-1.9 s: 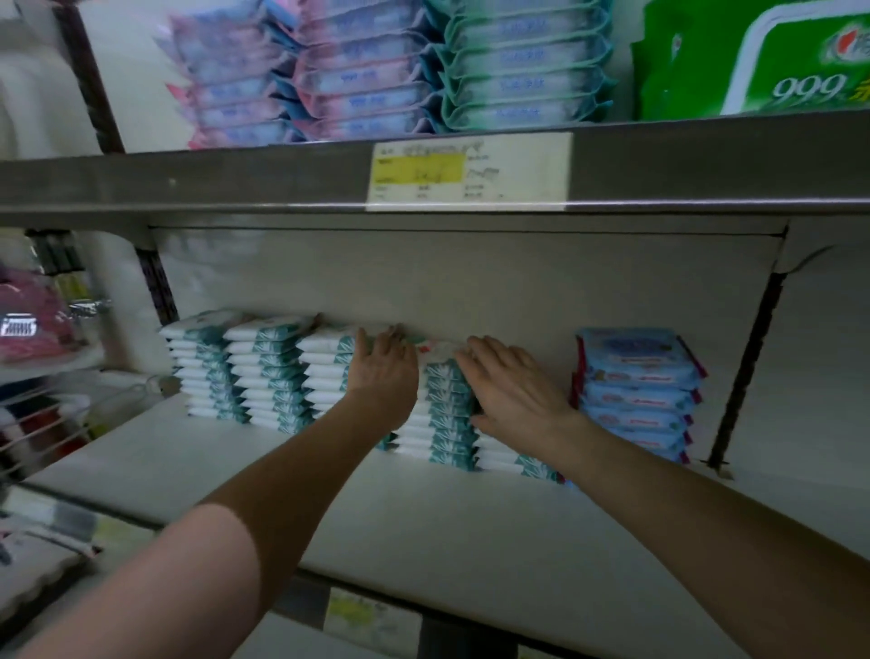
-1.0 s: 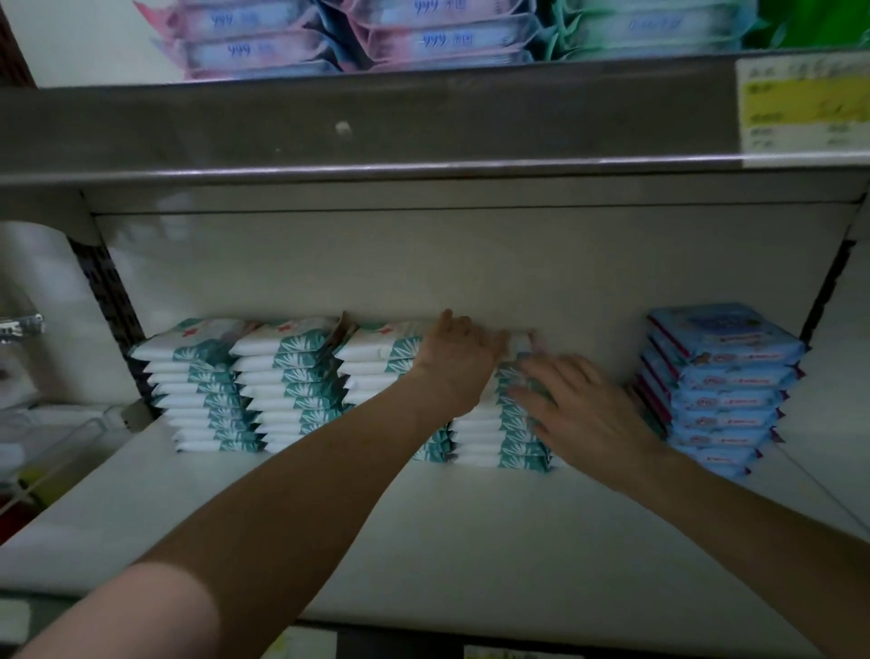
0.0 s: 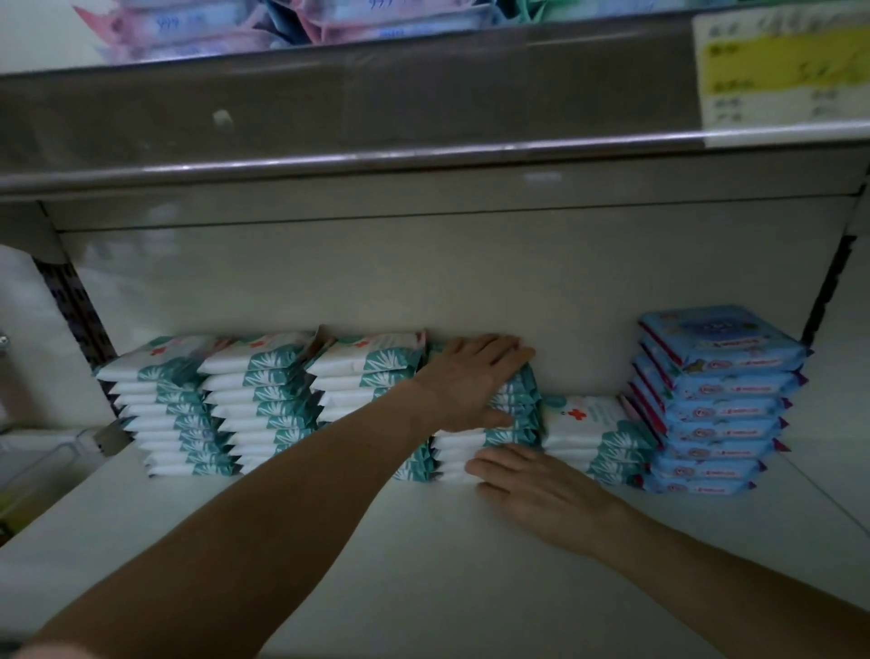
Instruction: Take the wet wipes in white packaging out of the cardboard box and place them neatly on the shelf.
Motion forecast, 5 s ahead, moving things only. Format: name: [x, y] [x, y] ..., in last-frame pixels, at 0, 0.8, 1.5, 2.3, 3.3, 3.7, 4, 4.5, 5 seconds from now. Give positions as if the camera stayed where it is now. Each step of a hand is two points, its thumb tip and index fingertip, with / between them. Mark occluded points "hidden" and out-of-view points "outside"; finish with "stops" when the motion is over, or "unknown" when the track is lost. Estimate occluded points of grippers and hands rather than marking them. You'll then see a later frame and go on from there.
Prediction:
stack of white and teal wipe packs: [262, 401] [262, 401] [262, 401] [262, 401] [262, 401] [271, 413] [281, 408] [296, 408] [292, 405]
stack of white and teal wipe packs: [370, 401] [376, 420] [383, 418] [383, 412] [374, 408] stops
left hand: [514, 416]/[531, 341] [359, 352]/[359, 355] [386, 374]/[391, 336] [366, 408]/[389, 334] [297, 401]/[321, 307] [228, 401]/[263, 322] [245, 394]/[286, 328] [255, 395]/[298, 331] [275, 394]/[307, 329]
right hand: [500, 496]/[484, 476] [389, 355]/[379, 344] [411, 377]/[410, 357] [360, 459]/[370, 486] [316, 391]/[314, 404] [269, 385]/[252, 332] [299, 405]/[291, 359] [281, 477]/[292, 487] [240, 431]/[262, 447]

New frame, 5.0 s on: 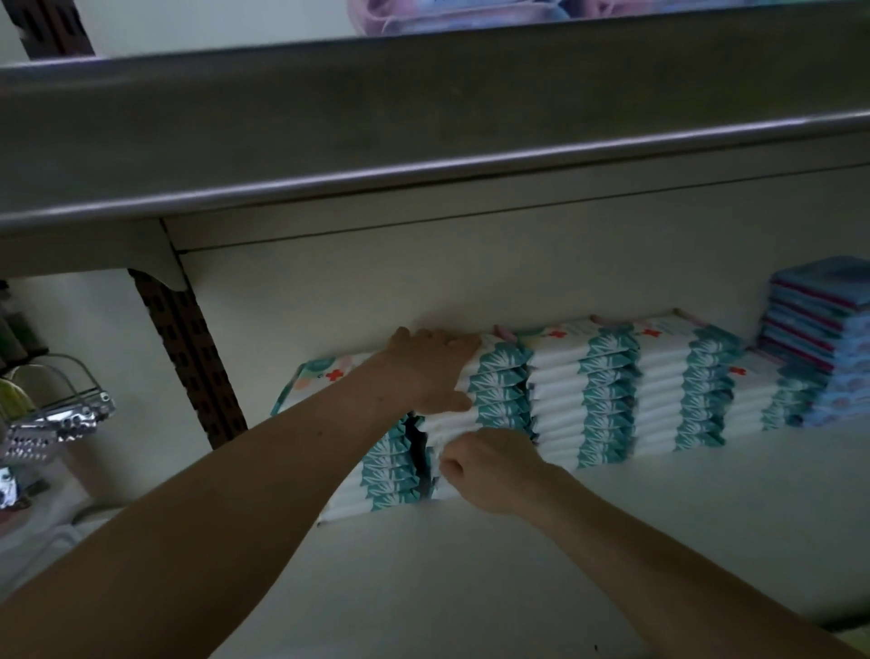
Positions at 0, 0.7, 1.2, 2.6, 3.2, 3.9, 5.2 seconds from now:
stack of white and teal wipe packs: [353, 442] [353, 442] [342, 445] [356, 440] [356, 439] [375, 432] [374, 434]
left hand: [476, 399]/[479, 328] [472, 390]/[468, 308] [386, 370]/[359, 313] [388, 390]/[370, 343] [316, 323]/[309, 348] [347, 391]/[361, 439] [438, 408]/[431, 334]
right hand: [443, 447]/[456, 461] [496, 358]/[489, 360] [360, 412]/[350, 350] [426, 380]/[435, 361] [390, 391]/[374, 358] [390, 377]/[377, 354] [496, 380]/[463, 342]

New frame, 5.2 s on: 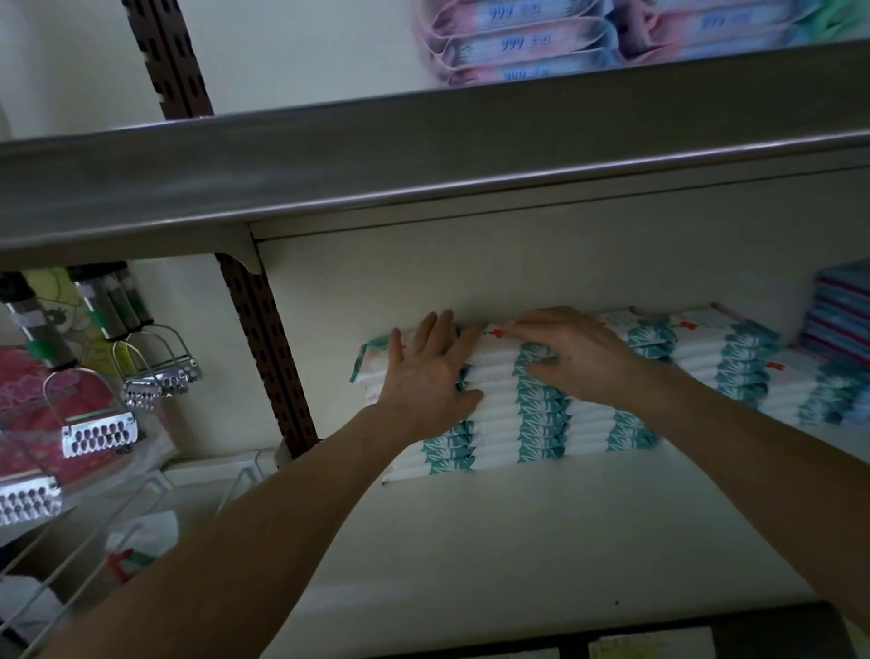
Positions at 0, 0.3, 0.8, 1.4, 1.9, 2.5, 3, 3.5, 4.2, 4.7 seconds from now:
stack of pink and blue wipe packs: [714, 27] [714, 27] [714, 27] [714, 27] [714, 27] [714, 27] [714, 27] [714, 27] [718, 10] [698, 24]
left hand: [478, 386]/[474, 318] [509, 370]/[509, 317] [526, 360]/[524, 304] [802, 257]/[782, 217] outside [516, 7]/outside [539, 39]/outside [529, 103]/outside outside [703, 75]/outside
right hand: [533, 362]/[503, 327] [599, 349]/[585, 318] [586, 343]/[571, 318] [841, 262]/[767, 227] unknown

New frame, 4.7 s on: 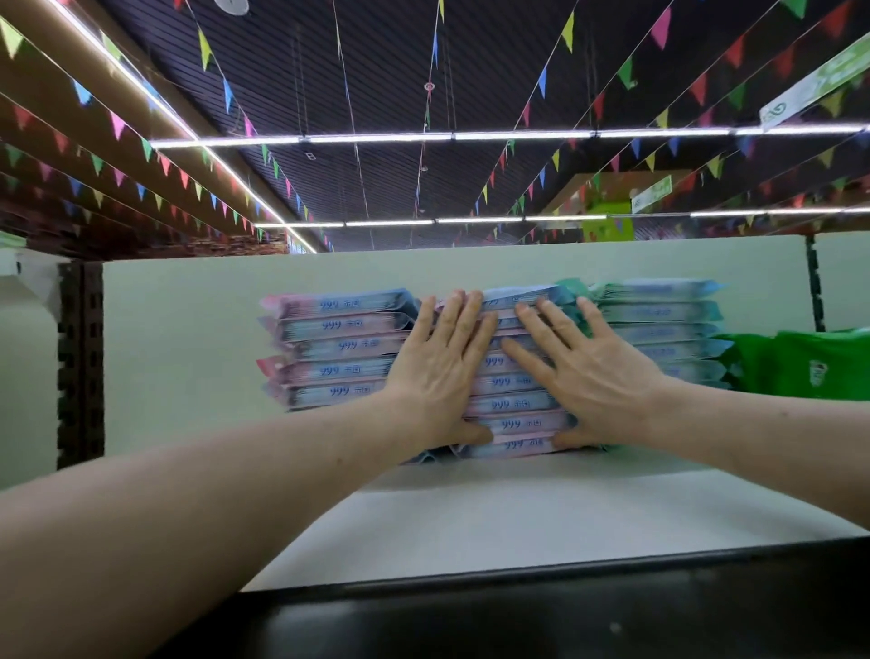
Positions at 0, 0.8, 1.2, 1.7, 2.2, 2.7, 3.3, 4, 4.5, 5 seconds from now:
stack of pink and blue wipe packs: [347, 374] [347, 374] [355, 383] [357, 379] [378, 379] [372, 383] [372, 369] stops
stack of pink and blue wipe packs: [506, 372] [514, 372] [514, 372] [514, 372] [514, 372] [514, 372] [519, 372] stops
left hand: [502, 421]/[493, 298] [489, 384]/[478, 281] [369, 309]/[337, 256] [292, 303]/[300, 390] [330, 311]/[362, 390] [408, 289]/[392, 251] [485, 327]/[478, 290] [637, 308]/[620, 253] [654, 330]/[624, 282] [647, 329]/[618, 280]
right hand: [537, 440]/[506, 324] [496, 370]/[491, 278] [379, 387]/[360, 308] [372, 348]/[357, 309] [407, 349]/[384, 319] [431, 350]/[399, 311] [508, 325]/[476, 303] [675, 305]/[666, 272] [698, 305]/[664, 285] [681, 434]/[675, 443]

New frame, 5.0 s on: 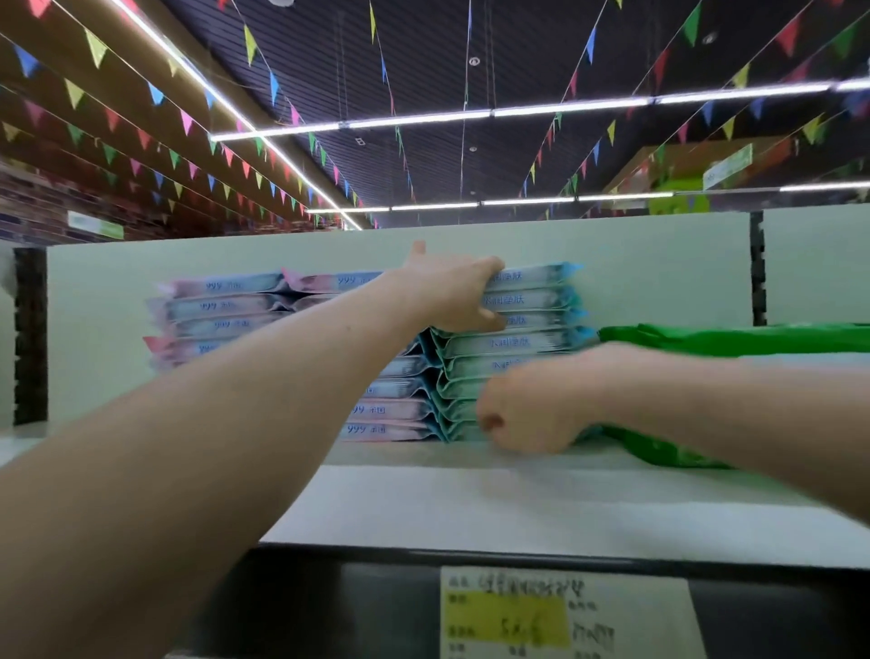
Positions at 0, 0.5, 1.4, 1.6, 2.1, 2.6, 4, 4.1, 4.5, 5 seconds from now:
large green wipes pack: [748, 394] [748, 394] [748, 394] [748, 394] [748, 394] [748, 394] [743, 391] [745, 394] [759, 397] [772, 400]
left hand: [511, 318]/[501, 264] [510, 317]/[499, 269] [507, 318]/[498, 271] [508, 317]/[497, 269] [500, 323]/[493, 269] [657, 331]/[651, 237] [775, 418]/[711, 358] [777, 418]/[713, 356] [828, 396]/[733, 293] outside
right hand: [504, 430]/[512, 439] [607, 447]/[628, 434] [528, 235]/[543, 226] [514, 287]/[530, 294] [537, 312]/[525, 277] [698, 302]/[682, 272] [841, 409]/[786, 368] [834, 403]/[762, 332] outside/[811, 287] outside

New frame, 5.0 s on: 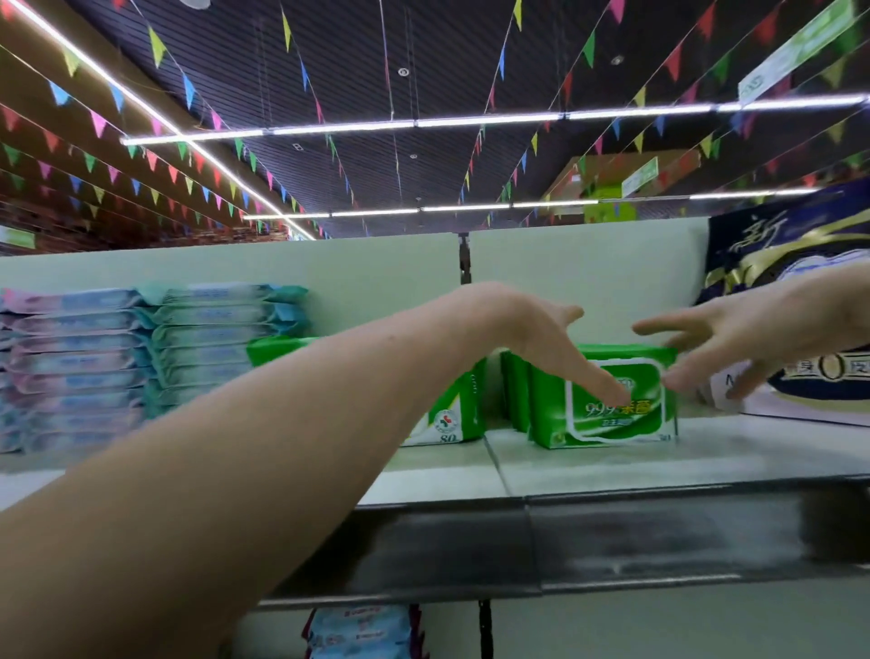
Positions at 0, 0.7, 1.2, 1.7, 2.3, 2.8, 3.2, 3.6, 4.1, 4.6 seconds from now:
large green wipes pack: [394, 391] [394, 391] [394, 391] [394, 391] [394, 391] [371, 393] [373, 390] [344, 406] [344, 406] hidden
small green wipes pack: [606, 398] hidden hidden hidden [556, 401] [552, 404] [547, 407] [540, 427] [540, 427] hidden

